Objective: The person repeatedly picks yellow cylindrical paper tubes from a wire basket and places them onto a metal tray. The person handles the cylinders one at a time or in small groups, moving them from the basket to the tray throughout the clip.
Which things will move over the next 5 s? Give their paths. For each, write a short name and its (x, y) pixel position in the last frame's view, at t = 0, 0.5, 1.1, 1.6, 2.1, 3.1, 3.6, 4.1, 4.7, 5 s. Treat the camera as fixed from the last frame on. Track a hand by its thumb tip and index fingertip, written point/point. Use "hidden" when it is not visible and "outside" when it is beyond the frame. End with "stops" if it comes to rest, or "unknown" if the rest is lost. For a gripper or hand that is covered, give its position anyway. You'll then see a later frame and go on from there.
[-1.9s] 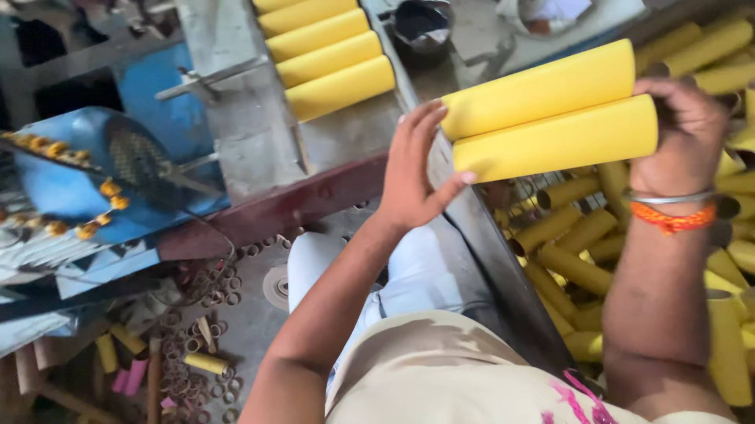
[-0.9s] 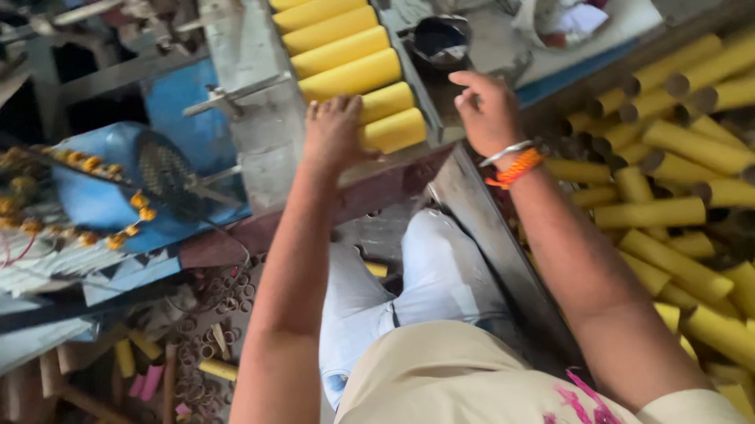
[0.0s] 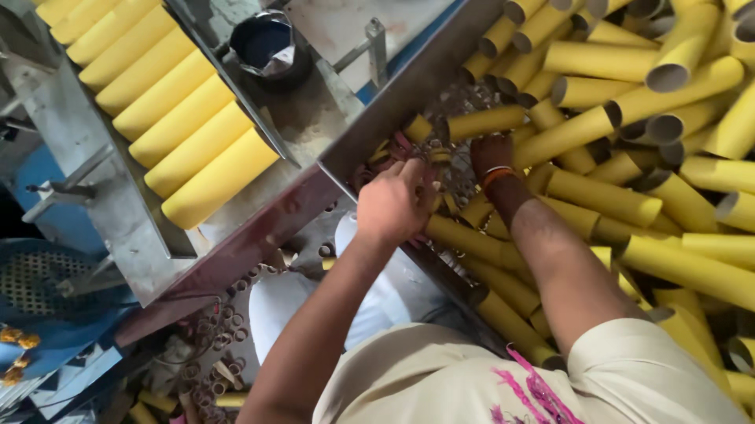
pair of yellow paper tubes: hidden (477, 125) (416, 100) (279, 148) (248, 172) (169, 122) stops
yellow paper tube: hidden hidden hidden hidden hidden hidden hidden (462, 177) (222, 166) (218, 165)
yellow paper tube: hidden hidden hidden hidden hidden hidden hidden (531, 201) (340, 180) (312, 181)
left hand: (434, 182)/(422, 173) (435, 180)/(419, 175) (282, 206)/(280, 205) (170, 215)/(111, 195) (250, 207)/(199, 161) (416, 207)/(406, 187) (415, 204)/(402, 199) (412, 222)/(401, 168) (229, 186)/(181, 143) (220, 175)/(168, 139)
right hand: (477, 149)/(478, 144) (452, 130)/(455, 119) (478, 74)/(478, 67) (304, 121)/(288, 111) (341, 102)/(326, 93) (481, 209)/(470, 184) (496, 222)/(491, 212) (487, 167)/(475, 164) (321, 115)/(324, 96) (300, 124)/(304, 112)

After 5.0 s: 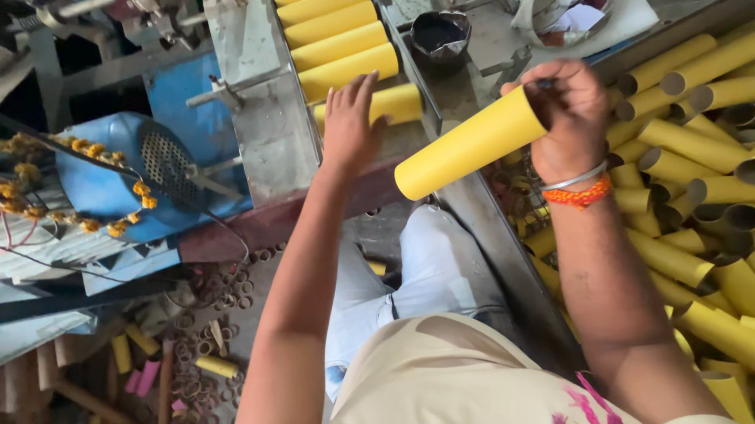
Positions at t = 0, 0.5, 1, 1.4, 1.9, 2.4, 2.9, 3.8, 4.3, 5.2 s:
yellow paper tube: (368, 111) (354, 67) stops
yellow paper tube: (472, 144) (378, 135) (348, 90) stops
pair of yellow paper tubes: hidden hidden hidden hidden hidden (572, 189) (421, 91) (338, 73) stops
pair of yellow paper tubes: hidden hidden hidden hidden hidden hidden hidden hidden (539, 246) (484, 114)
left hand: (391, 113)/(378, 65) (394, 148)/(398, 105) (484, 169)/(499, 145) (552, 221)/(554, 215) (557, 222)/(555, 215) (514, 214)/(520, 206) (415, 147)/(375, 59) (532, 211)/(525, 190) (525, 208)/(519, 196) (376, 176)/(368, 170)
right hand: (527, 82)/(540, 73) (515, 123)/(519, 113) (574, 216)/(573, 204) (522, 239)/(530, 228) (496, 232)/(497, 229) (597, 179)/(584, 177) (455, 80)/(458, 61) (547, 241)/(557, 219) (552, 207)/(556, 199) (547, 90)/(555, 68)

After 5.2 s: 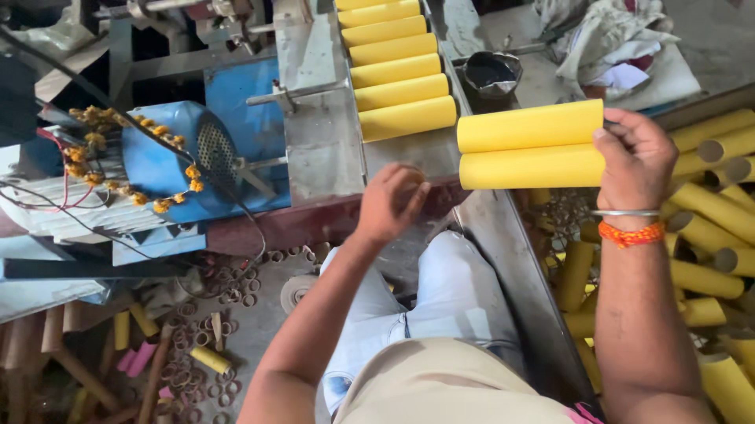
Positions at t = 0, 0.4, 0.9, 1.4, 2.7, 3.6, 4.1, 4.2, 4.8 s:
pair of yellow paper tubes: (531, 146) (428, 137) (382, 42) stops
pair of yellow paper tubes: hidden hidden hidden (625, 285) (592, 242) (422, 140) (400, 103) stops
left hand: (426, 185)/(419, 179) (423, 176)/(410, 92) (481, 180)/(490, 134) (560, 238)/(554, 231) (548, 242)/(551, 228) (414, 178)/(414, 113) (547, 216)/(567, 172) (564, 228)/(582, 190) (572, 246)/(579, 220)
right hand: (596, 132)/(607, 113) (465, 110)/(465, 98) (603, 242)/(609, 233) (587, 306)/(607, 295) (635, 224)/(636, 211) (474, 108)/(477, 104) (555, 261)/(560, 256) (561, 261)/(568, 255) (663, 243)/(684, 232)

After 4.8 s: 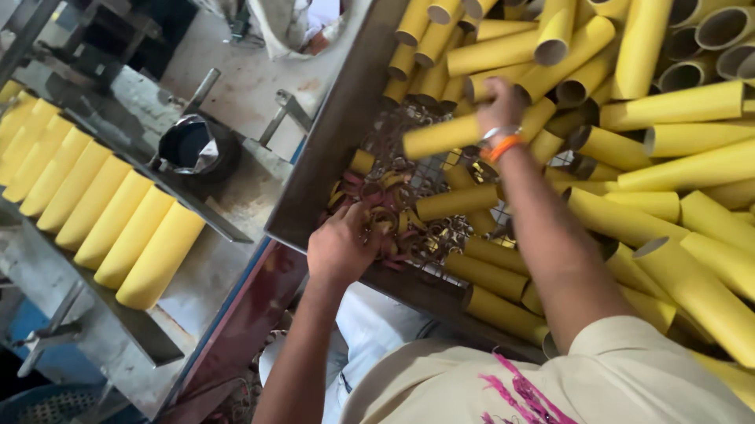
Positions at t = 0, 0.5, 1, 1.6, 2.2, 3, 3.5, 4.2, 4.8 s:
pair of yellow paper tubes: (448, 135) (509, 164) (371, 155) (163, 236) (193, 252) (123, 235) stops
pair of yellow paper tubes: hidden hidden hidden hidden hidden (450, 131) (427, 127) (176, 260) (159, 256)
left hand: (381, 228)/(369, 201) (380, 225)/(370, 204) (313, 234)/(298, 214) (213, 307)/(73, 262) (231, 278)/(169, 238) (388, 218)/(375, 194) (348, 225)/(348, 218) (219, 299)/(110, 268) (335, 252)/(308, 212)
right hand: (483, 104)/(488, 82) (524, 136)/(537, 120) (395, 122)/(389, 105) (124, 193)/(95, 184) (269, 178)/(261, 168) (460, 115)/(489, 92) (462, 98)/(466, 74) (169, 225)/(149, 213) (446, 166)/(437, 158)

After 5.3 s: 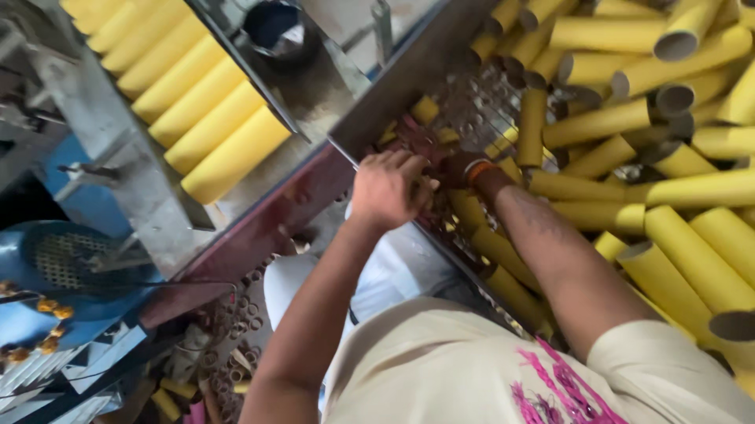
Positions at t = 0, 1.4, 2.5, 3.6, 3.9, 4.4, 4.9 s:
pair of yellow paper tubes: (470, 210) (277, 136) (188, 102) stops
pair of yellow paper tubes: hidden hidden (476, 203) (495, 212) (531, 207) (418, 41) (238, 124)
left hand: (432, 186)/(418, 171) (174, 175)/(144, 155) (433, 184)/(429, 156) (426, 183)/(420, 171) (427, 189)/(418, 176) (283, 183)/(242, 137) (256, 171)/(195, 96)
right hand: (429, 181)/(441, 176) (284, 94)/(273, 68) (489, 176)/(486, 152) (496, 167)/(493, 164) (505, 163)/(501, 159) outside (246, 67)/(253, 64)

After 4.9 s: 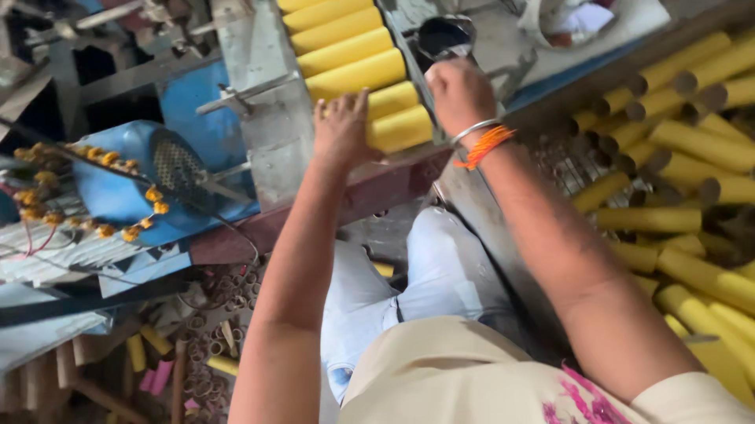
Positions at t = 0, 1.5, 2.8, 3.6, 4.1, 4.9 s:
pair of yellow paper tubes: (380, 120) (341, 73) stops
pair of yellow paper tubes: hidden (567, 263) (377, 127) (358, 112) stops
pair of yellow paper tubes: hidden hidden hidden (625, 232) (595, 236) (458, 114)
left hand: (382, 164)/(365, 85) (549, 232)/(550, 208) (381, 167)/(355, 90) (544, 223)/(551, 187) (541, 221)/(546, 191) (351, 139)/(327, 112)
right hand: (428, 77)/(430, 76) (595, 259)/(621, 252) (402, 100)/(400, 85) (659, 239)/(684, 221) (620, 229)/(621, 210) (510, 82)/(516, 57)

